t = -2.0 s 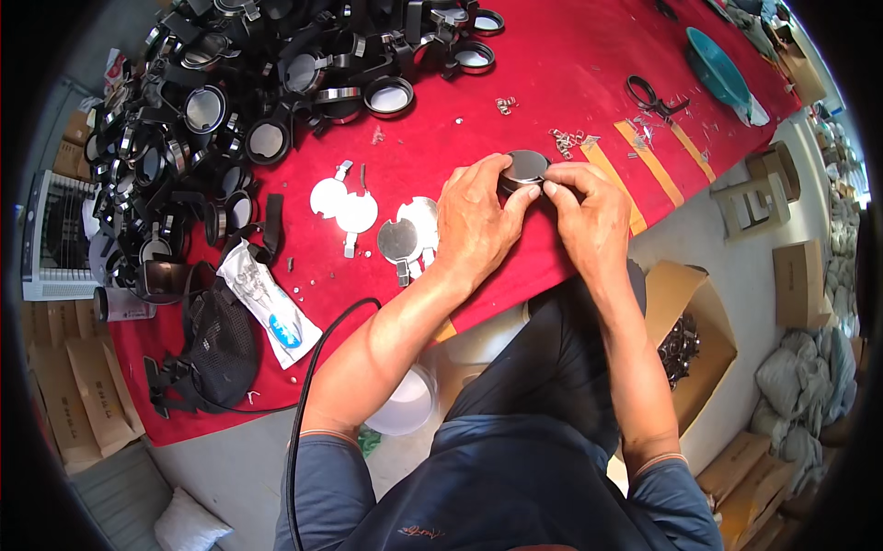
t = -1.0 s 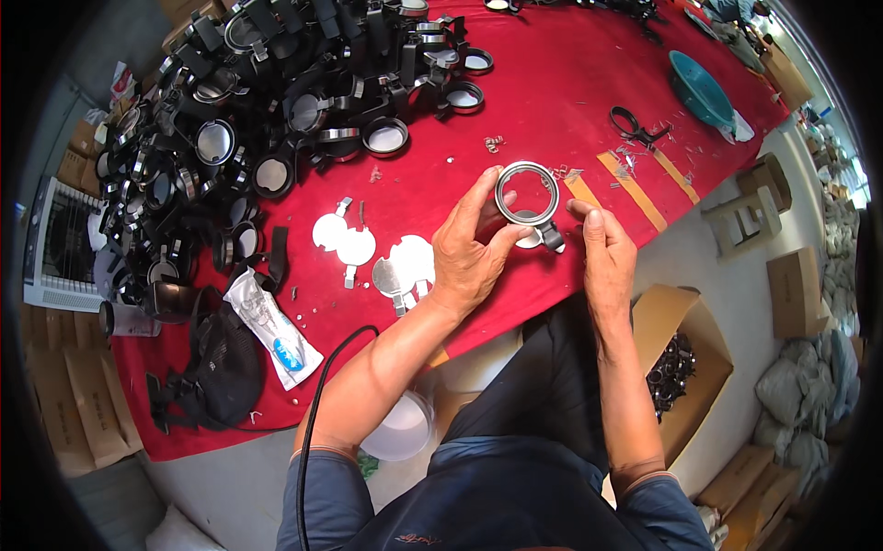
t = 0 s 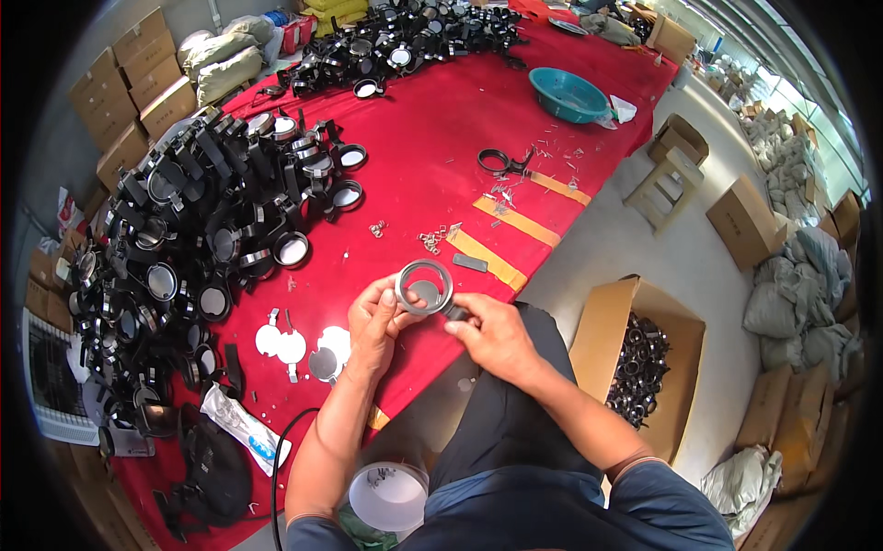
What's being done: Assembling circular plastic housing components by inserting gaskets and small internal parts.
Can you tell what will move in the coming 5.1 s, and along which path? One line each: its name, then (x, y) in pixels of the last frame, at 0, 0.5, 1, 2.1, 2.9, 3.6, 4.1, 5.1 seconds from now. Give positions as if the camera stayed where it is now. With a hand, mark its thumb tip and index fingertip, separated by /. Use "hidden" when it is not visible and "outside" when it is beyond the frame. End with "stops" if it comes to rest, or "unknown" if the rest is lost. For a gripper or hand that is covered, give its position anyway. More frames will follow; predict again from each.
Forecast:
black ring housing with handle: (424, 287) (492, 211) (595, 190) (557, 166) (561, 123) stops
black ring housing with handle: (494, 161) (494, 161) (494, 161) (494, 161) (494, 161) (494, 157) (467, 183) (398, 295)
left hand: (389, 287)/(406, 275) (411, 295)/(408, 282) (412, 304)/(405, 287) (411, 314)/(402, 290) (413, 329)/(404, 304) (421, 316)/(413, 291) (408, 301)/(393, 274) (375, 282)/(390, 280)
right hand: (449, 327)/(453, 301) (485, 254)/(493, 243) (598, 192)/(593, 204) (552, 191)/(552, 188) (582, 148)/(585, 136) (518, 159)/(522, 153) (504, 208)/(488, 209) (426, 342)/(438, 334)

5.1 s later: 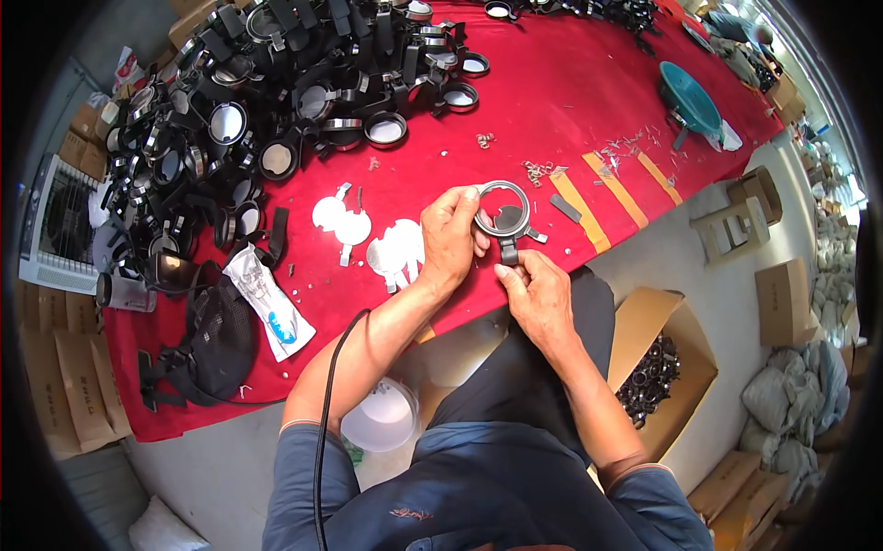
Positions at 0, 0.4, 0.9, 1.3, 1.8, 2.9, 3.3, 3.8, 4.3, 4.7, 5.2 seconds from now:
round metal lid with tab: (510, 222) (510, 222) (514, 224) (530, 230) (543, 242) (508, 206) (507, 206) (503, 207) (506, 210) (508, 202) (512, 211)
left hand: (472, 189)/(485, 195) (503, 222)/(476, 178) (498, 217)/(475, 182) (497, 224)/(479, 191) (503, 226)/(490, 193) (511, 228)/(497, 200) (508, 228)/(498, 203) (504, 230)/(494, 200) (517, 249)/(495, 207) (489, 203)/(484, 184) (496, 210)/(494, 188)
right hand: (500, 269)/(513, 266) (494, 254)/(510, 263) (529, 242)/(535, 228) (550, 241)/(552, 226) (563, 252)/(565, 243) (528, 222)/(532, 212) (522, 216)/(527, 221) (517, 201)/(520, 215) (515, 205)/(518, 215) (517, 198)/(518, 201) (528, 206)/(523, 193)

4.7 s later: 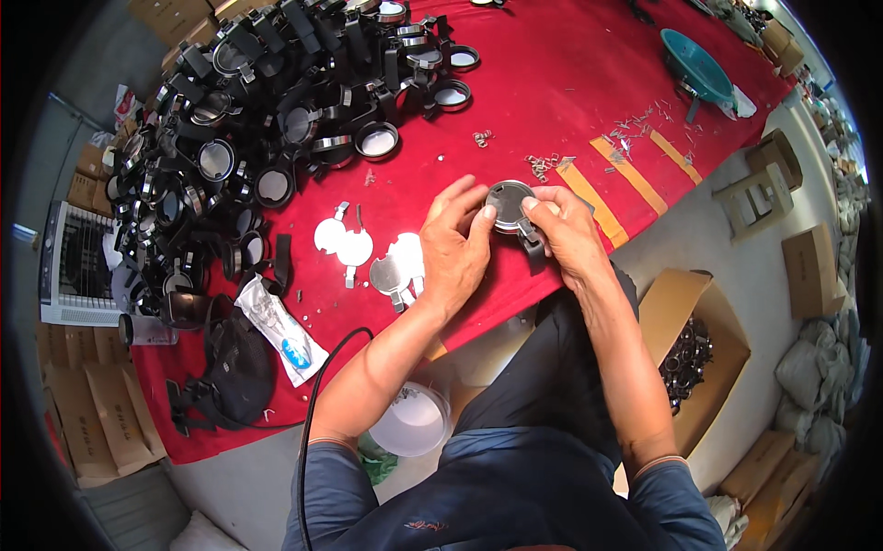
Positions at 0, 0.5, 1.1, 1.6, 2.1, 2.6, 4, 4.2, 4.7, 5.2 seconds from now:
left hand: (490, 208)/(483, 187) (499, 214)/(497, 189) (486, 216)/(487, 196) (521, 258)/(510, 208) (526, 258)/(514, 212) (528, 261)/(518, 215) (533, 260)/(519, 213) (533, 260)/(517, 213) (532, 256)/(517, 211) (539, 255)/(525, 212)
right hand: (521, 198)/(524, 200) (532, 206)/(528, 191) (509, 202)/(511, 192) (502, 193)/(505, 199) (612, 191)/(612, 187) (590, 161)/(589, 151) (558, 224)/(557, 213) (556, 227)/(556, 218) (559, 226)/(558, 221) (542, 138)/(538, 130)

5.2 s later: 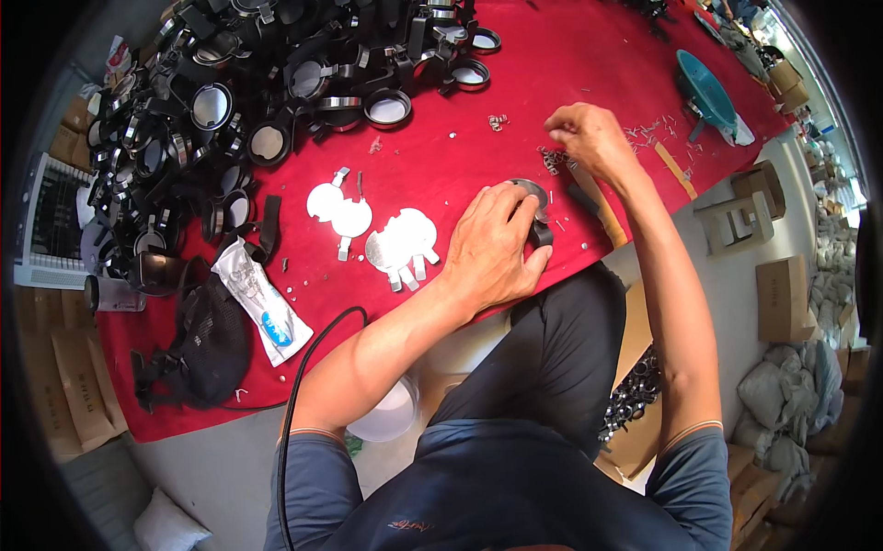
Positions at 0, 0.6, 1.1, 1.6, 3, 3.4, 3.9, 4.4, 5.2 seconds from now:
small wire spring: hidden (494, 126) (504, 125) (531, 154) (576, 223) (560, 222) (554, 222) (543, 216) (540, 216)
left hand: (542, 246)/(535, 202) (540, 249)/(535, 202) (534, 250)/(528, 203) (542, 249)/(538, 202) (530, 238)/(528, 200) (531, 238)/(527, 200) (533, 236)/(528, 203) (530, 223)/(529, 199) (529, 223)/(522, 200)
right hand: (555, 132)/(551, 124) (500, 121)/(503, 118) (512, 120)/(517, 118) (539, 147)/(534, 153) (582, 218)/(578, 213) (561, 226)/(557, 216) (566, 226)/(559, 208) (555, 225)/(552, 209) (549, 226)/(552, 211)

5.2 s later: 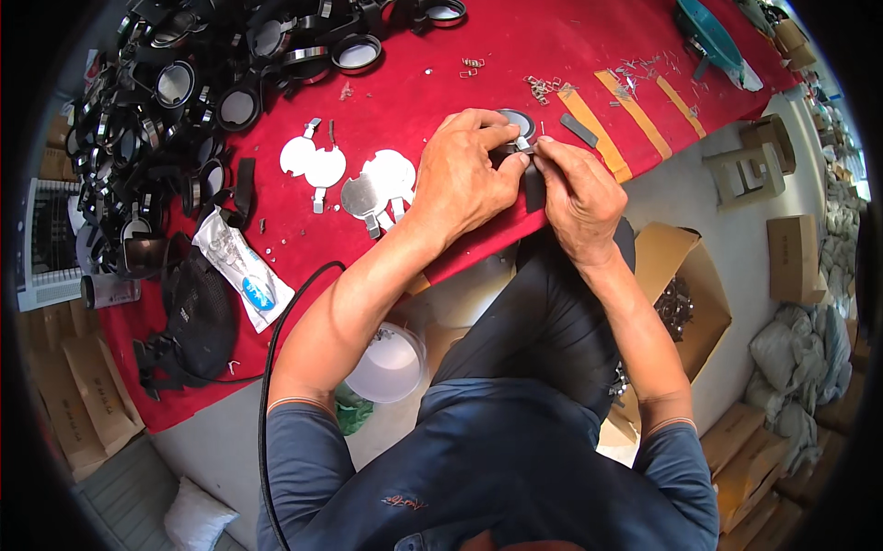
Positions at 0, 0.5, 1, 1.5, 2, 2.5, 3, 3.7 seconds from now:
thin metal pin: (542, 128) (542, 128) (542, 128) (537, 134) (531, 140) (526, 146) (516, 148) (513, 148)
left hand: (520, 156)/(512, 132) (513, 157)/(510, 130) (510, 157)/(506, 133) (503, 158)/(499, 137) stops
right hand: (543, 158)/(544, 140) (549, 162)/(550, 139) (577, 147)/(575, 134) (530, 129)/(535, 125) (539, 131)/(542, 123) (530, 133)/(524, 142) (523, 137)/(515, 147) (520, 136)/(512, 147)

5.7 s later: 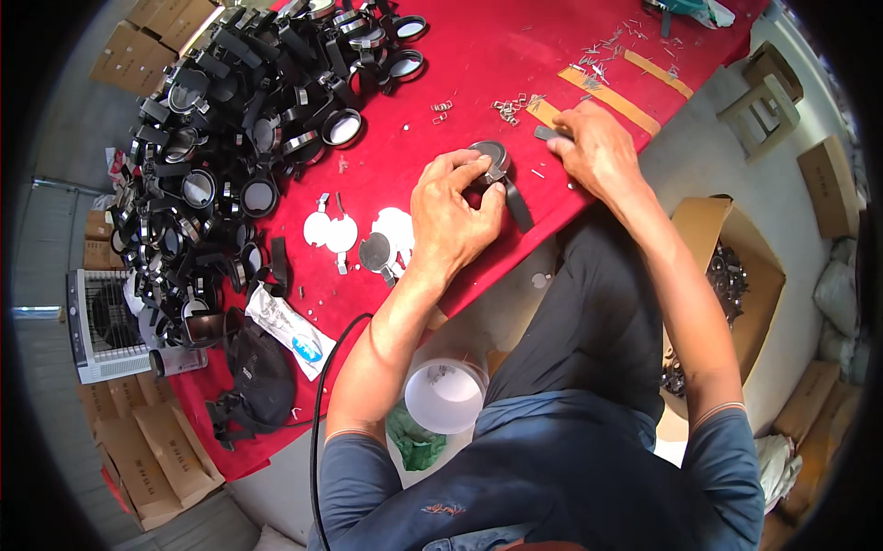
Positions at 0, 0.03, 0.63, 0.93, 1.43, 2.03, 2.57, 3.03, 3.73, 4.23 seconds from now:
black ring housing with handle: (487, 161) (488, 162) (488, 164) (490, 163) (487, 161) (480, 153) (446, 140) (417, 14) (391, 29) hidden
round metal lid with tab: (487, 156) (488, 157) (488, 159) (489, 156) (487, 155) (479, 146) (444, 133) (415, 10) (390, 25) hidden
flat grey rectangular block: (550, 135) (551, 136) (532, 155) (516, 166) (510, 167) (557, 146) (596, 131) stops
left hand: (493, 187)/(483, 161) (495, 187)/(483, 160) (529, 210)/(492, 158) (525, 202)/(496, 157) (510, 187)/(492, 157) (523, 195)/(480, 141) (485, 164)/(436, 134) (497, 161)/(454, 129) (510, 191)/(491, 158) (471, 196)/(465, 168)
right hand: (557, 137)/(563, 122) (558, 137)/(564, 125) (535, 161)/(537, 155) (528, 172)/(534, 169) (502, 176)/(521, 172) (576, 136)/(585, 107) (519, 161)/(524, 138) (445, 26)/(462, 19) (493, 107)/(490, 99) (696, 343)/(695, 343)

